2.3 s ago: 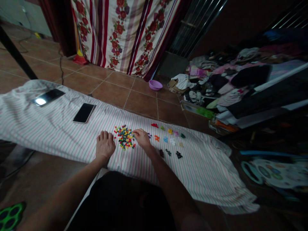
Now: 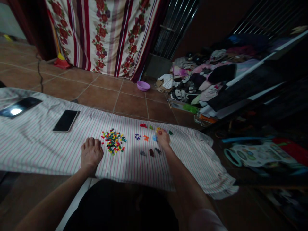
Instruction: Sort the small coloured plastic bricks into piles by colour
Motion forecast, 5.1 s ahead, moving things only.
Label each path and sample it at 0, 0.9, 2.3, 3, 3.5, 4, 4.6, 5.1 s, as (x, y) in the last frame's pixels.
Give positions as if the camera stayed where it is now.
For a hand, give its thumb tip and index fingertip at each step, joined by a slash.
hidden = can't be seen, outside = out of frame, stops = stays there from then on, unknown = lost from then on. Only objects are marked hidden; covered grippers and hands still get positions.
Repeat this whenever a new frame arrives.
dark green brick: (125, 141) (125, 141) hidden (121, 138) (124, 138) (139, 135) (173, 134) (173, 133)
right hand: (159, 134)/(157, 133) (160, 132)/(158, 132) (123, 142)/(122, 140) (121, 141)/(121, 140) (123, 141)/(123, 139) (139, 138)/(138, 135) (175, 136)/(173, 134) (172, 135)/(172, 132)

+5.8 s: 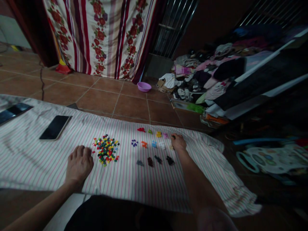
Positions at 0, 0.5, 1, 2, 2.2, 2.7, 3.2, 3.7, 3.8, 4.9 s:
brown brick: hidden hidden hidden hidden hidden hidden (112, 147) (126, 153) (139, 156) (149, 162)
right hand: (173, 138)/(171, 136) (175, 136)/(173, 136) (162, 136)/(160, 134) (114, 151)/(110, 149) (113, 151)/(109, 150) (114, 152)/(109, 150) (113, 151)/(110, 150) (127, 155)/(125, 154) (139, 159)/(138, 157) (151, 167)/(149, 162)

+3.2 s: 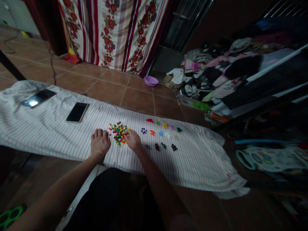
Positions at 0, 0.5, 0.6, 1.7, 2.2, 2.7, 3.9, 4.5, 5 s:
brown brick: (126, 133) (139, 138) (149, 141) (157, 148) (158, 149) hidden hidden hidden hidden
orange brick: hidden hidden hidden hidden hidden hidden (133, 134) (154, 128) (153, 130)
right hand: (127, 136)/(124, 135) (139, 139)/(138, 139) (150, 143)/(148, 142) (159, 152)/(157, 148) (161, 150)/(159, 147) (143, 144)/(140, 143) (134, 137)/(132, 136) (156, 130)/(153, 128) (156, 131)/(152, 130)

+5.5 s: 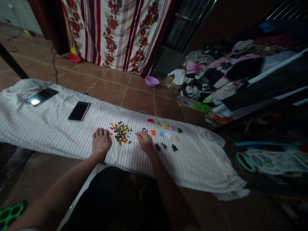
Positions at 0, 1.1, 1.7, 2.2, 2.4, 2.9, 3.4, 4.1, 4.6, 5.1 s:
red brick: (130, 142) (130, 142) (131, 140) (133, 139) (134, 138) (144, 130) (155, 122) (153, 121) (153, 120) hidden
right hand: (138, 136)/(135, 135) (132, 142)/(129, 139) (132, 141)/(130, 140) (134, 141)/(132, 139) (134, 140)/(132, 138) (145, 130)/(143, 129) (157, 123)/(156, 122) (154, 122)/(152, 122) (153, 121)/(152, 122) (131, 136)/(127, 136)

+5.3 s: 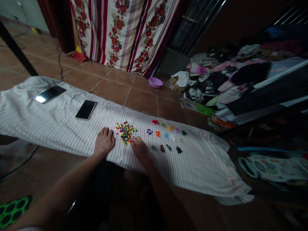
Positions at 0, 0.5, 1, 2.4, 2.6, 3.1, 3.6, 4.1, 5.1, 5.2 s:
red brick: hidden (131, 142) (131, 141) (159, 124) (159, 124) (159, 124) hidden hidden hidden hidden
right hand: (133, 143)/(129, 142) (132, 143)/(129, 143) (133, 144)/(130, 143) (159, 125)/(157, 124) (159, 124)/(157, 123) (142, 135)/(139, 134) (133, 141)/(129, 141) (132, 142)/(130, 142) (152, 138)/(150, 136) (155, 137)/(154, 136)

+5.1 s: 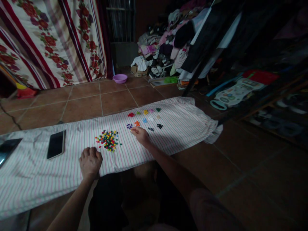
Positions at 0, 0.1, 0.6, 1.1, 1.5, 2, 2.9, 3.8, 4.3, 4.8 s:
yellow brick: (131, 130) (133, 126) (150, 112) (144, 112) (145, 112) hidden hidden hidden hidden hidden
orange brick: hidden hidden hidden hidden hidden hidden hidden (116, 139) (135, 124) (141, 123)
right hand: (131, 131)/(130, 131) (134, 129)/(133, 128) (151, 115)/(149, 113) (146, 114)/(144, 116) (147, 114)/(145, 114) (130, 128)/(128, 128) (113, 147)/(112, 148) (117, 140)/(115, 140) (136, 126)/(134, 125) (142, 125)/(139, 125)

